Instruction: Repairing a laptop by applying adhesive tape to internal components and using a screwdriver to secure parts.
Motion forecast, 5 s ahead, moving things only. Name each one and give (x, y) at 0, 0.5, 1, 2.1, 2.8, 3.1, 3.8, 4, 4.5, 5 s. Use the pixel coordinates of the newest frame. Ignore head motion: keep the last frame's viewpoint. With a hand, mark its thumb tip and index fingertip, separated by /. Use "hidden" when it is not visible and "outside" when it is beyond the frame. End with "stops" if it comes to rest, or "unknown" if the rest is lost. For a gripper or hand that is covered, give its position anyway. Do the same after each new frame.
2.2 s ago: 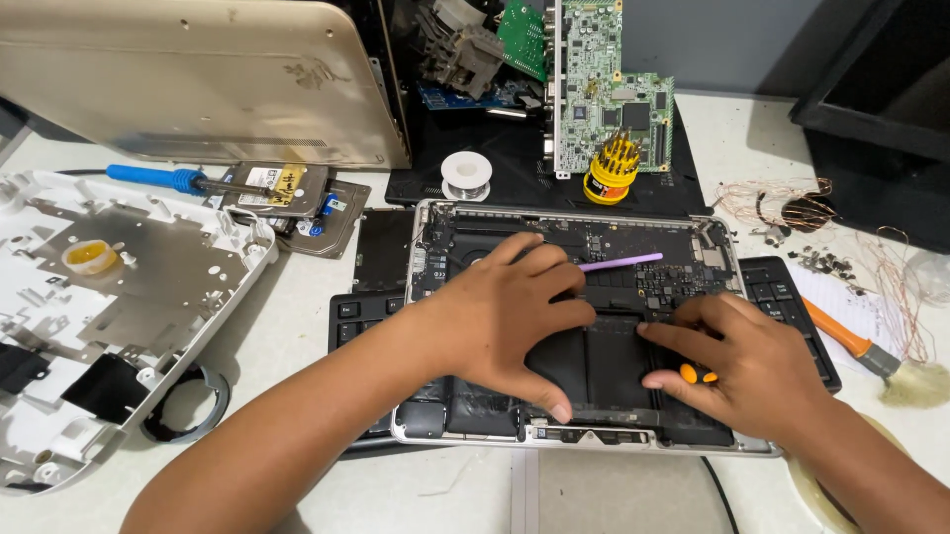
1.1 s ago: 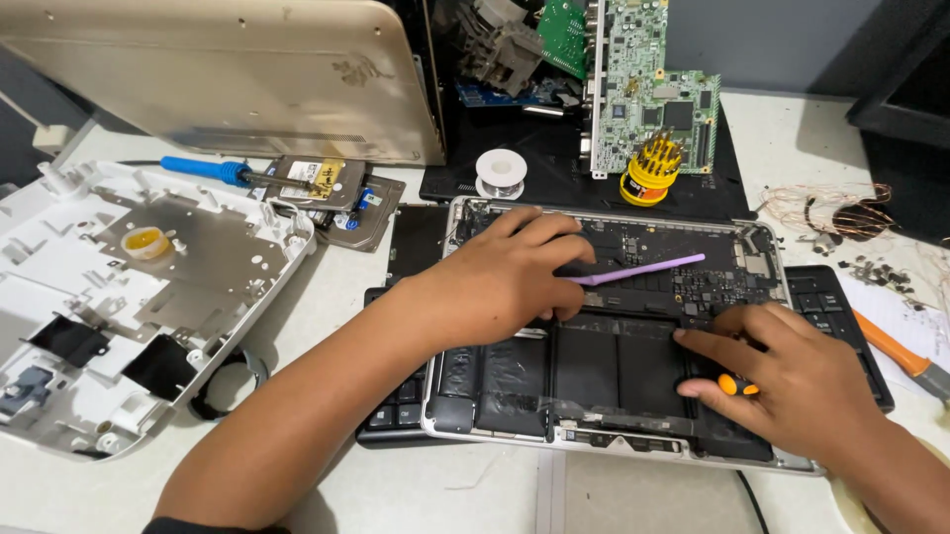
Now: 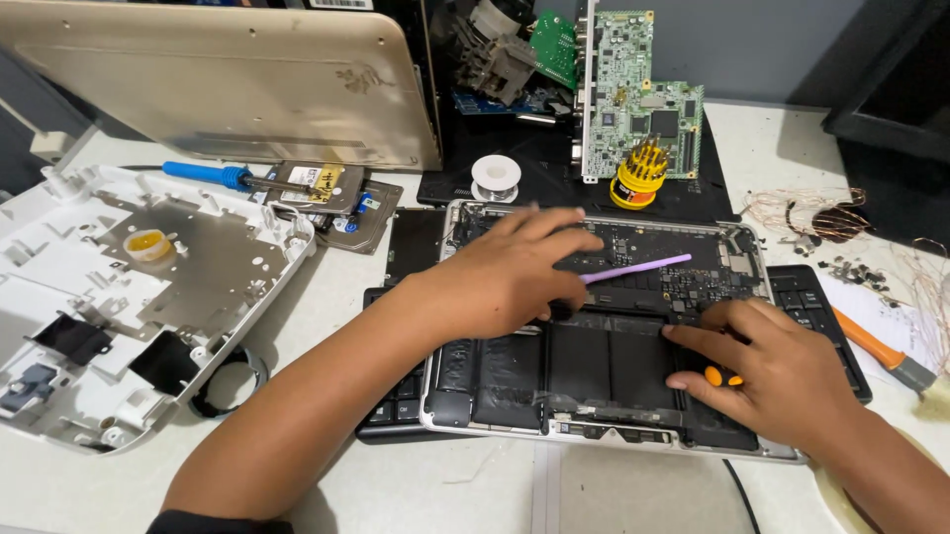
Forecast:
orange and black screwdriver: (723, 378) (734, 375) (932, 295) (729, 359) (768, 333) (782, 329) (791, 320) (790, 325) (797, 325) (794, 338)
left hand: (538, 315)/(568, 313) (632, 399)/(612, 322) (663, 448)/(653, 356) (637, 462)/(663, 363) (640, 456)/(667, 358) (637, 453)/(667, 357) (633, 456)/(665, 358) (632, 451)/(667, 357) (638, 443)/(663, 358) (651, 476)/(668, 353)
right hand: (672, 378)/(668, 332) (686, 364)/(690, 309) (948, 257)/(864, 239) (731, 380)/(694, 342) (734, 329)/(731, 331) (747, 319)/(741, 310) (756, 310)/(753, 299) (754, 312)/(745, 305) (744, 328)/(738, 312) (748, 337)/(743, 317)

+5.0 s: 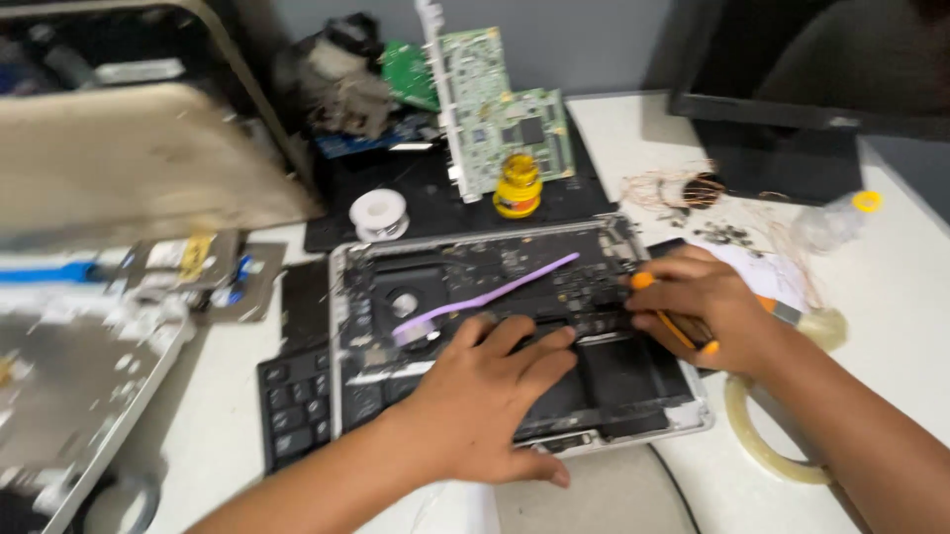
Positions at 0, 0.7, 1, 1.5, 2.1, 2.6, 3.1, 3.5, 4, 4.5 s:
orange and black screwdriver: (674, 314) (678, 266) (678, 264) (674, 269) (684, 267) (579, 260) (501, 260) (488, 294) (479, 304) (472, 296)
left hand: (569, 486)/(565, 358) (411, 352)/(401, 321) (426, 362)/(413, 330) (428, 351)/(427, 325) (430, 349)/(448, 315) (432, 346)/(450, 310) (418, 314)/(433, 276) (439, 351)/(437, 281) (434, 350)/(440, 254) (432, 352)/(441, 263)
right hand: (636, 321)/(629, 304) (663, 312)/(649, 269) (665, 311)/(649, 269) (658, 313)/(642, 273) (664, 312)/(651, 266) (547, 282)/(531, 266) (476, 285)/(477, 259) (463, 328)/(463, 300) (450, 339)/(454, 303) (442, 338)/(449, 299)

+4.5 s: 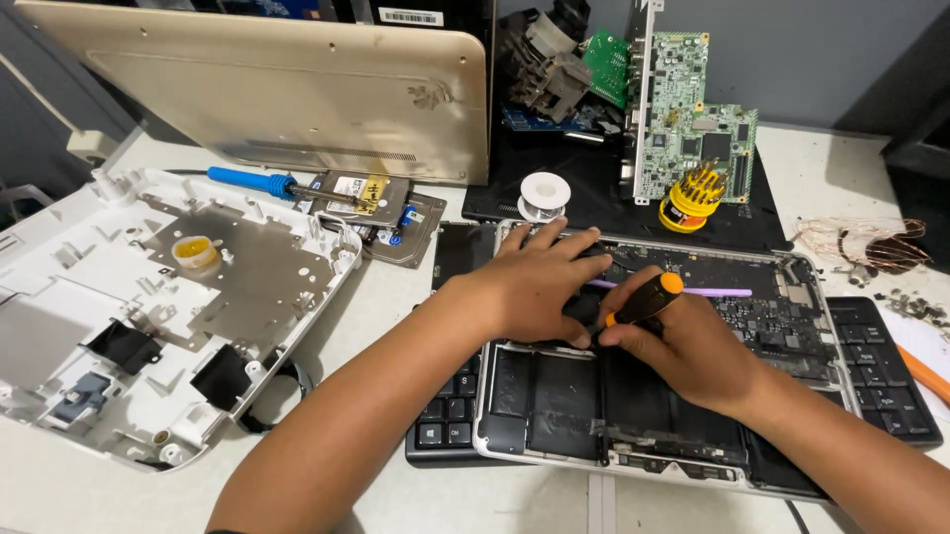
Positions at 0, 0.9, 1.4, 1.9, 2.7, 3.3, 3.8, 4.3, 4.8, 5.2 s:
orange and black screwdriver: (640, 303) (654, 294) (651, 301) (662, 301) (694, 277) (727, 253) (740, 250) (737, 257) (732, 261) (726, 260)
left hand: (584, 346)/(607, 261) (585, 346)/(606, 265) (586, 346)/(608, 263) (588, 345)/(612, 263) (592, 348)/(614, 269) (596, 321)/(603, 345) (607, 308)/(642, 297) (567, 344)/(586, 355) (591, 341)/(600, 359) (591, 335)/(576, 338)
right hand: (597, 335)/(612, 299) (617, 319)/(621, 297) (611, 326)/(619, 299) (614, 332)/(620, 308) (664, 294)/(664, 275) (713, 258)/(698, 251) (732, 255)/(716, 256) (726, 259)/(712, 261) (714, 267)/(706, 266) (712, 267)/(697, 263)

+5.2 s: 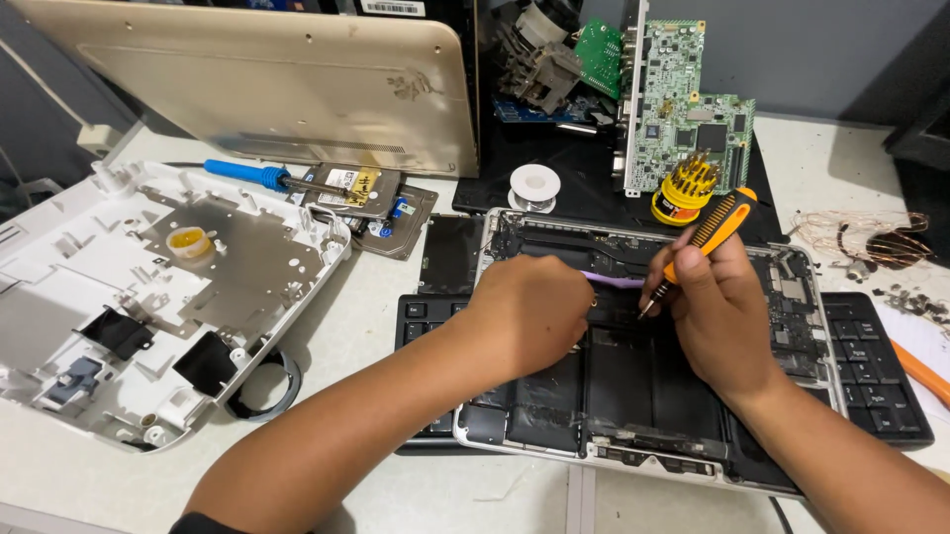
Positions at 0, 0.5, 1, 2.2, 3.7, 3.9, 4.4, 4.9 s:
orange and black screwdriver: (704, 240) (705, 241) (706, 244) (706, 235) (692, 237) (690, 238) (599, 242) (545, 258)
left hand: (571, 316)/(556, 320) (558, 287)/(549, 290) (501, 293)/(533, 245) (507, 314)/(545, 194) (506, 314)/(530, 206) (493, 307)/(531, 203) (490, 307)/(527, 204) (490, 308)/(522, 209)
right hand: (689, 247)/(676, 245) (691, 244)/(680, 243) (689, 251)/(681, 250) (691, 242)/(679, 235) (676, 245)/(663, 231) (677, 246)/(663, 233) (574, 266)/(570, 244) (518, 278)/(519, 257)

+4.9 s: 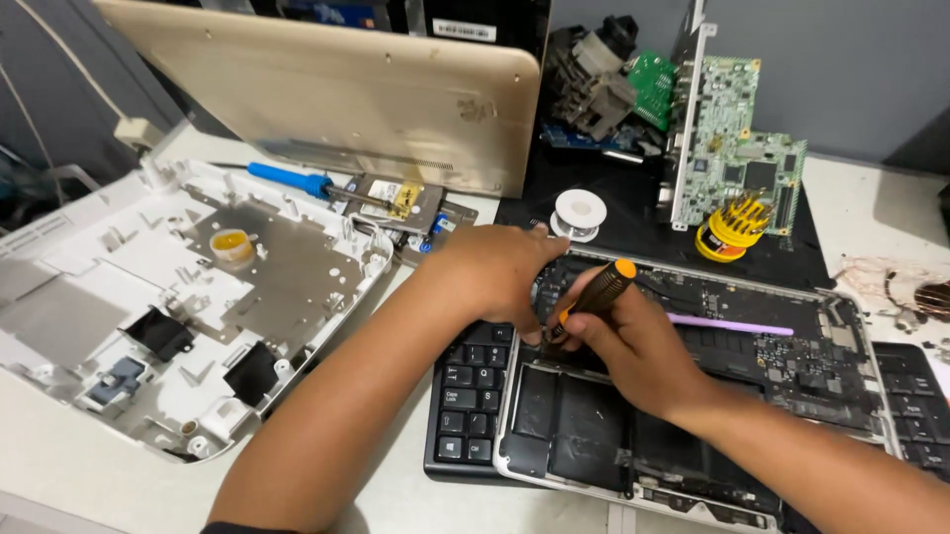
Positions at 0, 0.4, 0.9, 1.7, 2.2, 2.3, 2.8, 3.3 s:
orange and black screwdriver: (591, 298) (579, 321) (601, 309) (602, 308) (590, 322) (600, 318) (614, 322) (656, 292)
left hand: (530, 345)/(565, 244) (527, 358)/(558, 250) (529, 351)/(561, 248) (530, 350)/(563, 247) (528, 351)/(563, 249) (527, 350)/(563, 248) (526, 351)/(562, 249) (548, 357)/(583, 265)
right hand: (562, 317)/(563, 295) (547, 342)/(552, 320) (565, 330)/(569, 312) (565, 328)/(569, 313) (554, 348)/(562, 328) (562, 343)/(570, 327) (566, 342)/(576, 320) (619, 313)/(622, 288)

